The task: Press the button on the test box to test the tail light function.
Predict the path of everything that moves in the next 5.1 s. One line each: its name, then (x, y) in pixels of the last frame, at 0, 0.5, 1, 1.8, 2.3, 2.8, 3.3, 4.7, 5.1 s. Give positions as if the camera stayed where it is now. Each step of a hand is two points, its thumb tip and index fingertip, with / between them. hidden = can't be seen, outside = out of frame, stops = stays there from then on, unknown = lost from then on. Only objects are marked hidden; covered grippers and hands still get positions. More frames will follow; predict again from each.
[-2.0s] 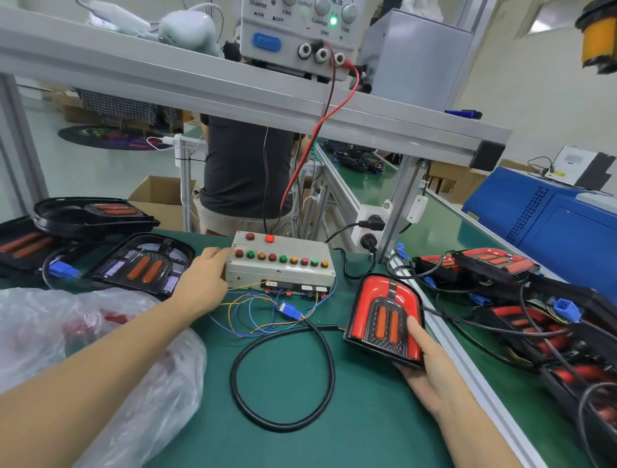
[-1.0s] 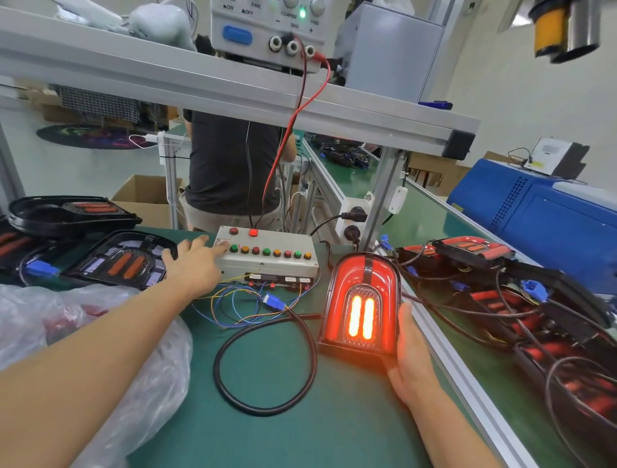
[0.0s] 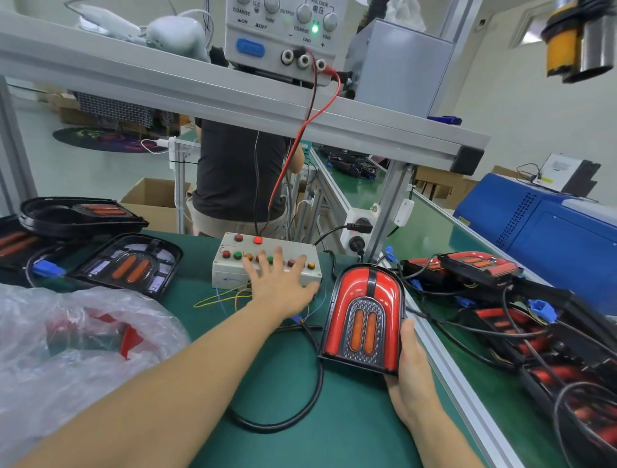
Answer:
red and black tail light with cable: (364, 319) (362, 318) (365, 319) (366, 319) (366, 320) (370, 321) (371, 325) (374, 329) (380, 330)
colored test wires with white connector: (227, 301) (227, 301) (227, 301) (227, 301) (227, 301) (227, 301) (228, 303) (229, 314) (229, 314)
left hand: (313, 280)/(303, 252) (323, 290)/(297, 254) (323, 295)/(302, 259) (325, 286)/(303, 255) (322, 282)/(303, 261) (315, 256)/(311, 234) (283, 306)/(285, 303) (343, 253)/(333, 265) (350, 295)/(351, 261)
right hand: (403, 316)/(376, 310) (402, 315)/(373, 309) (406, 319)/(377, 313) (405, 318)/(377, 314) (406, 320)/(378, 313) (406, 321)/(378, 319) (394, 325)/(378, 328) (460, 313)/(458, 319) (428, 306)/(421, 310)

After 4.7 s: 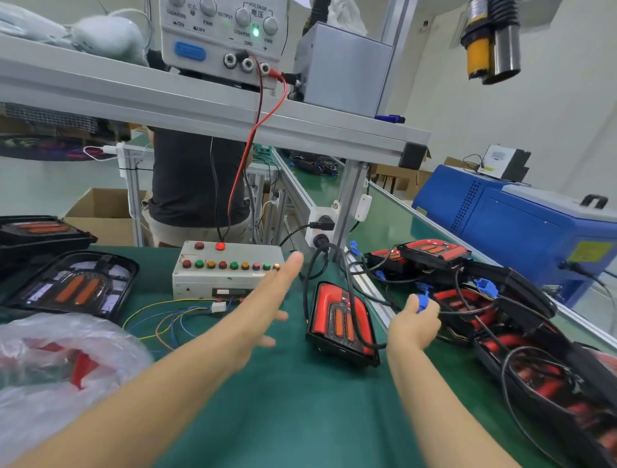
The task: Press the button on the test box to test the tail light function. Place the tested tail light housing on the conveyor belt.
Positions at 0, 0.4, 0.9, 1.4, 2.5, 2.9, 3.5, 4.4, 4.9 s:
red and black tail light with cable: (342, 323) (346, 325) (334, 322) (352, 315) (584, 327) (578, 328) (535, 291) hidden hidden
black tail light housing with cable: (76, 288) (76, 288) (76, 288) (76, 288) (76, 288) (76, 288) (76, 288) (77, 285) (108, 219)
left hand: (300, 255)/(295, 266) (314, 294)/(313, 261) (305, 293)/(311, 300) (336, 297)/(345, 306) (276, 312)/(278, 285) unknown
right hand: (418, 299)/(417, 305) (389, 296)/(384, 300) (342, 327)/(346, 325) (357, 330)/(337, 320) outside outside (449, 328)/(471, 360) (261, 405)/(277, 390) (229, 357)/(232, 327)

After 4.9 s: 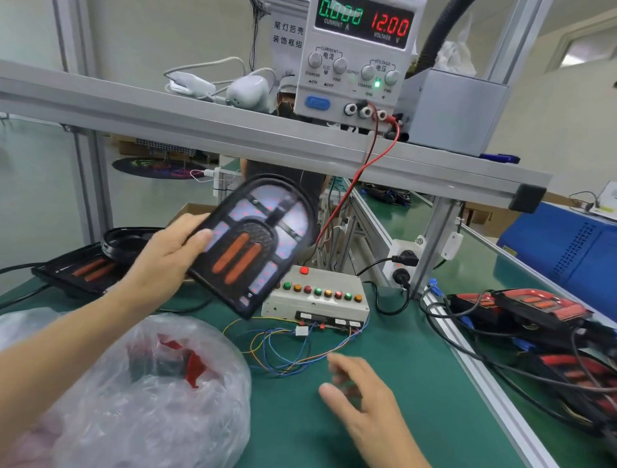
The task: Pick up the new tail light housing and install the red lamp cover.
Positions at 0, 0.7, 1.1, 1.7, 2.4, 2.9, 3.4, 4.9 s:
black tail light housing with cable: (249, 246) (426, 334) (420, 381) (423, 393) (404, 383) (403, 382) (404, 385) (463, 400)
clear plastic bag of red covers: (140, 396) (140, 396) (140, 396) (140, 396) (140, 396) (154, 398) (118, 401) hidden
left hand: (209, 230)/(226, 218) (278, 382)/(310, 339) (210, 277)/(217, 276) (216, 313)/(216, 313) (140, 365)/(141, 351) (210, 371)/(216, 364) (118, 377)/(134, 364) unknown
right hand: (319, 386)/(323, 356) (461, 332)/(427, 304) (435, 374)/(414, 366) (426, 378)/(410, 384) (415, 374)/(398, 378) (415, 372)/(400, 377) (418, 374)/(401, 382) unknown

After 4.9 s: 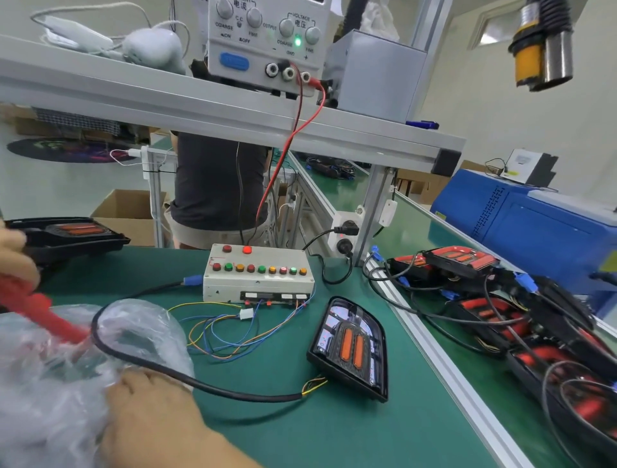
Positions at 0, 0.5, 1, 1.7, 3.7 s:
black tail light housing with cable: (350, 347) (350, 347) (350, 347) (322, 334) hidden
curved red lamp cover: hidden (259, 291) (396, 300) (356, 307) hidden

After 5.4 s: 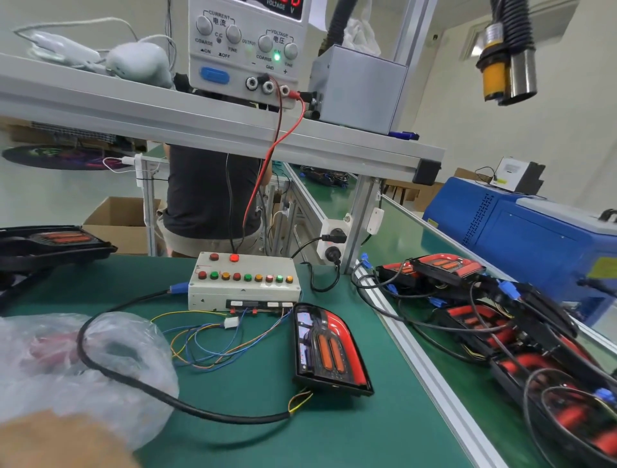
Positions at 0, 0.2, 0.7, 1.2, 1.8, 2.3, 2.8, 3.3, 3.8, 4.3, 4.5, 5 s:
black tail light housing with cable: (330, 350) (330, 350) (330, 350) (330, 350) (323, 350) (316, 355) (314, 350) (319, 351) (317, 346) (318, 332) (317, 331) (323, 337)
curved red lamp cover: (349, 345) (349, 345) (349, 345) hidden hidden hidden (341, 338) (339, 335) (334, 320) (335, 306) (336, 309) (343, 316)
curved red lamp cover: hidden hidden hidden hidden (344, 297) (331, 307) (301, 343) (292, 342) (289, 344) (287, 333) (286, 333) (291, 335)

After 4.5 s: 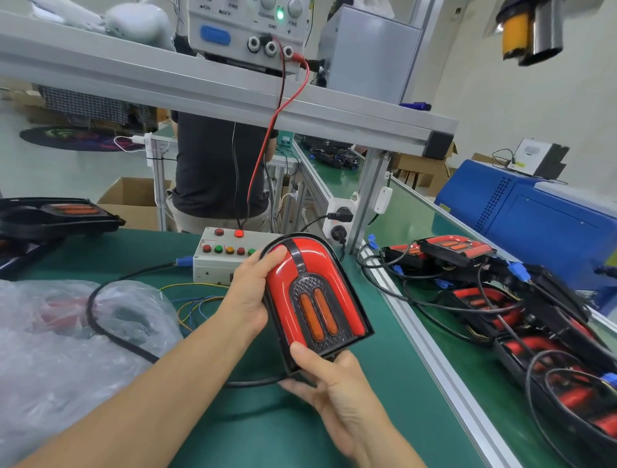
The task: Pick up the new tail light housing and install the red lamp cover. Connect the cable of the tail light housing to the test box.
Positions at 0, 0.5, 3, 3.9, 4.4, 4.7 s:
black tail light housing with cable: (315, 299) (322, 306) (387, 300) (356, 314) stops
curved red lamp cover: (338, 284) (345, 291) (414, 295) (380, 319) stops
curved red lamp cover: (282, 297) (290, 299) (365, 278) (326, 286) stops
colored test wires with white connector: (196, 307) (196, 307) (223, 318) (214, 299) stops
left hand: (291, 252)/(293, 247) (294, 261)/(295, 258) (205, 296)/(213, 296) (197, 250)/(209, 240) (146, 258)/(145, 265) (194, 207)/(205, 210)
right hand: (285, 355)/(297, 337) (290, 361)/(305, 344) (429, 278)/(394, 271) (308, 305)/(306, 304) (197, 366)/(189, 353) (217, 293)/(219, 273)

